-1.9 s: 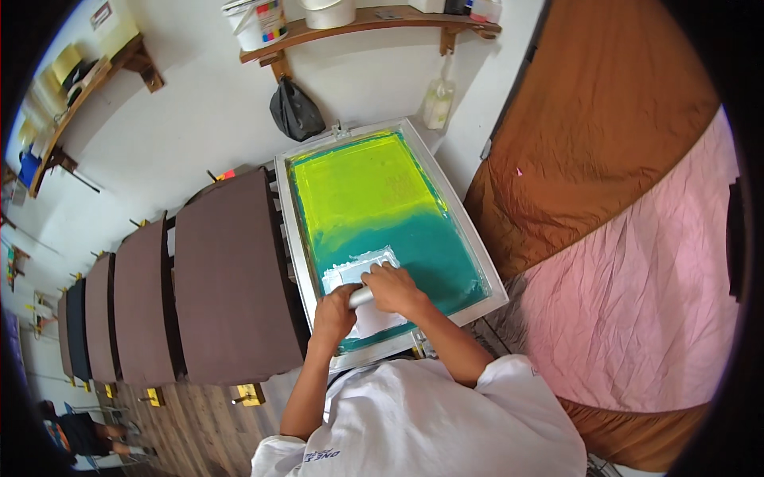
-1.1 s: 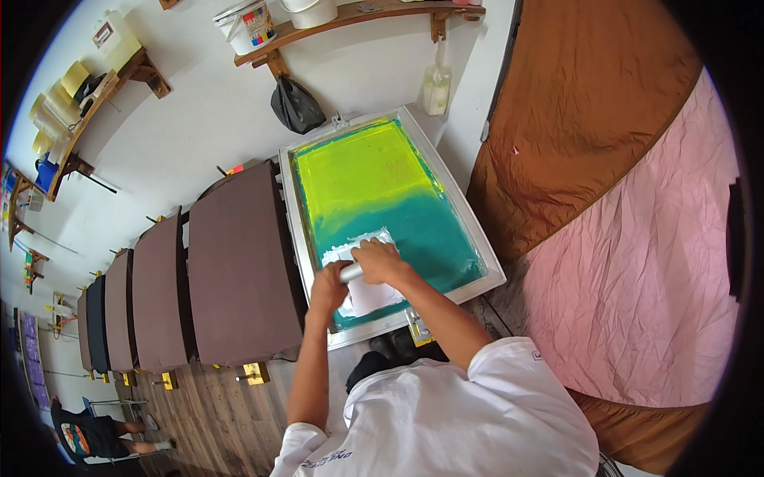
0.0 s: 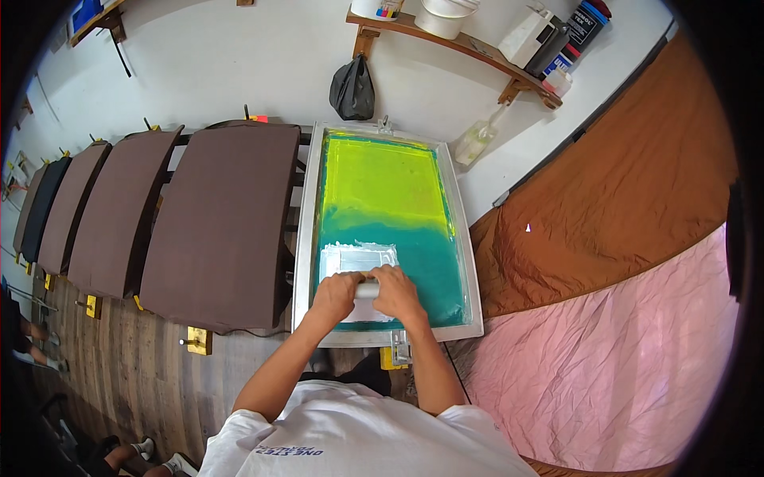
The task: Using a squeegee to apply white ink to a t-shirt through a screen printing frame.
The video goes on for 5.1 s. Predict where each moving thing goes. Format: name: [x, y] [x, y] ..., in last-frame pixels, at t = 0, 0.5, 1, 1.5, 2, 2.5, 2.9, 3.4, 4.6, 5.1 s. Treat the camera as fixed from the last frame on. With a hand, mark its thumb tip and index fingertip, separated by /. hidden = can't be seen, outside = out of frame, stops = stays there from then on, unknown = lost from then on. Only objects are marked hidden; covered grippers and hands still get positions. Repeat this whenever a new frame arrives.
squeegee with metal handle and yellow blade: [368, 290] [372, 320] [368, 316] [362, 294] [345, 253] [349, 308] [372, 265] [363, 303] [364, 319] [367, 301]
left hand: [345, 293]/[360, 280] [351, 328]/[362, 317] [346, 330]/[363, 308] [341, 309]/[361, 289] [327, 259]/[343, 248] [330, 317]/[346, 297] [354, 273]/[368, 260] [342, 300]/[361, 297] [345, 327]/[362, 309] [350, 319]/[361, 295]
right hand: [381, 295]/[371, 279] [387, 328]/[378, 313] [381, 334]/[374, 307] [377, 310]/[370, 288] [363, 264]/[356, 252] [368, 313]/[355, 299] [391, 274]/[379, 263] [376, 316]/[375, 303] [380, 334]/[372, 310] [380, 317]/[370, 291]

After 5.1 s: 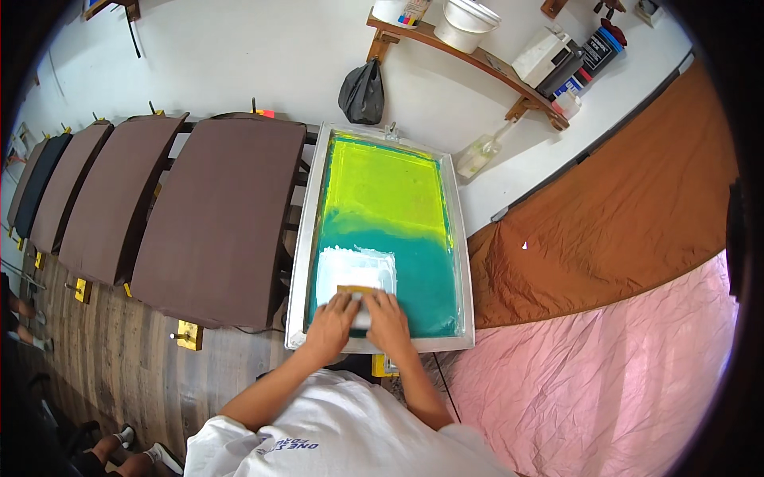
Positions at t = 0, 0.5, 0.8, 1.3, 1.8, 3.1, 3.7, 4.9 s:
squeegee with metal handle and yellow blade: [361, 306] [364, 295] [369, 333] [358, 327] [365, 304] [360, 323] [351, 323] [347, 301]
left hand: [342, 324]/[355, 300] [347, 304]/[362, 287] [349, 345]/[362, 325] [337, 342]/[354, 320] [347, 311]/[365, 295] [338, 337]/[357, 315] [328, 342]/[348, 316] [319, 320]/[340, 298]
right hand: [373, 323]/[365, 298] [379, 306]/[371, 284] [382, 344]/[371, 321] [373, 343]/[361, 317] [381, 316]/[373, 294] [373, 339]/[364, 316] [365, 335]/[356, 315] [353, 311]/[347, 294]

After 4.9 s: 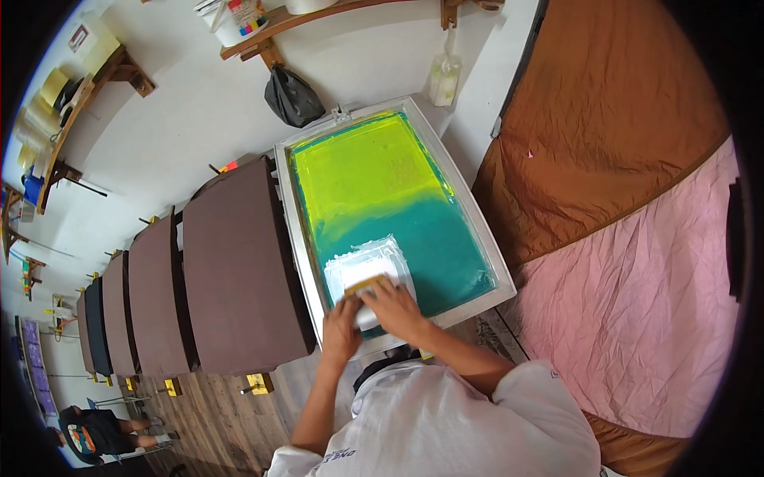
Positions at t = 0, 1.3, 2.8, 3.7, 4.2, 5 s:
squeegee with metal handle and yellow blade: [369, 301] [369, 265] [365, 254] [376, 287] [389, 319] [377, 312]
left hand: [351, 328]/[360, 301] [348, 280]/[361, 260] [350, 268]/[358, 256] [359, 298]/[368, 280] [371, 331]/[380, 313] [361, 321]/[370, 304]
right hand: [378, 307]/[366, 294] [387, 263]/[374, 255] [386, 256]/[372, 251] [396, 285]/[381, 274] [409, 315]/[395, 305] [398, 309]/[385, 300]

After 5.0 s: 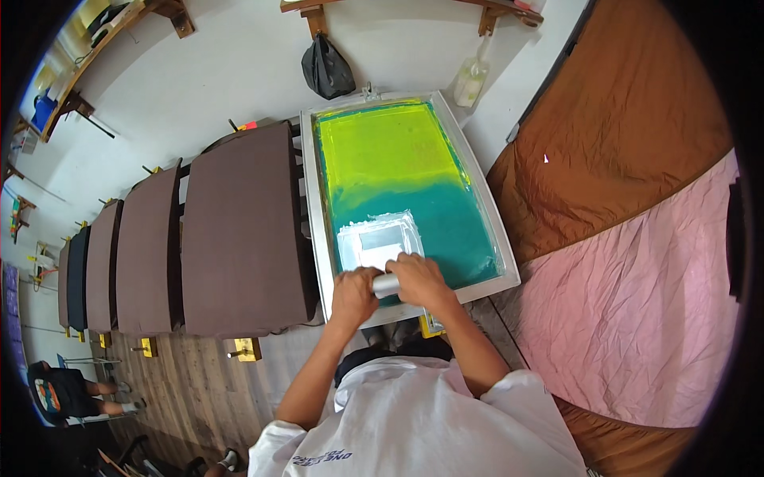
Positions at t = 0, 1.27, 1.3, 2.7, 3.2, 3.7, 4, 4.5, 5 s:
squeegee with metal handle and yellow blade: [384, 285] [396, 303] [396, 301] [396, 271] [390, 242] [399, 288] [381, 228] [384, 239] [391, 262]
left hand: [367, 292]/[379, 276] [377, 306]/[383, 292] [378, 307]/[384, 294] [377, 280]/[387, 266] [373, 260]/[376, 246] [379, 301]/[388, 286] [366, 239]/[373, 228] [366, 250]/[377, 235] [373, 272]/[381, 260]
right hand: [405, 285]/[393, 274] [413, 299]/[397, 285] [416, 300]/[399, 288] [415, 278]/[399, 265] [411, 255]/[398, 248] [417, 290]/[400, 278] [399, 235]/[387, 227] [402, 245]/[389, 235] [411, 268]/[395, 256]

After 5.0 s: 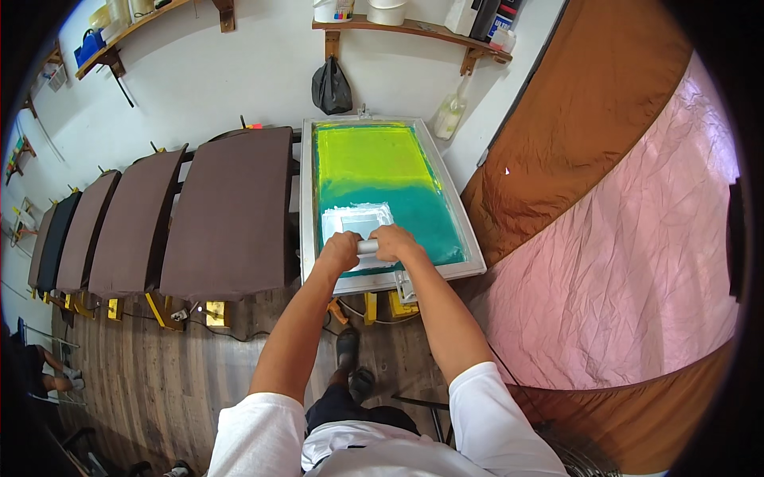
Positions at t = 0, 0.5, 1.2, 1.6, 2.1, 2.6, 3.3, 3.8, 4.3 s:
squeegee with metal handle and yellow blade: [368, 247] [373, 264] [370, 275] [375, 277] [379, 280] stops
left hand: [351, 255]/[359, 245] [353, 270]/[364, 258] [368, 297]/[362, 268] [363, 298]/[366, 270] stops
right hand: [385, 252]/[371, 243] [390, 273]/[385, 244] [411, 295]/[403, 307] [415, 298]/[408, 312] [416, 303]/[411, 315] [418, 301]/[414, 313] [419, 301]/[417, 315] stops

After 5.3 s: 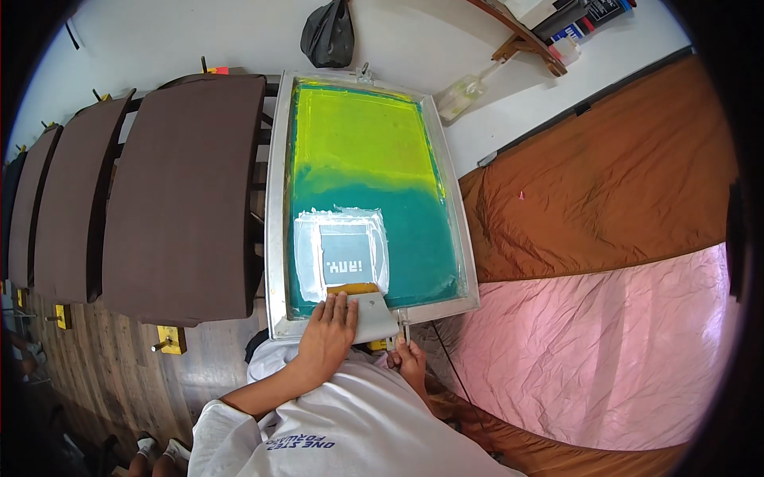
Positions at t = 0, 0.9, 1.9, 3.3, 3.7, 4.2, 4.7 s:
squeegee with metal handle and yellow blade: [363, 314] [361, 315] [345, 305] [362, 230] [362, 292] [343, 258] [349, 247]
left hand: [342, 327]/[351, 298] [337, 327]/[349, 299] [327, 317]/[340, 298] [344, 242]/[351, 232] [336, 302]/[352, 282] [321, 269]/[339, 248] [325, 256]/[340, 239]
right hand: [401, 337]/[397, 354] [396, 340]/[390, 354] [367, 305]/[357, 297] [384, 242]/[372, 232] [383, 299]/[366, 279] [364, 268]/[350, 249] [369, 255]/[357, 239]

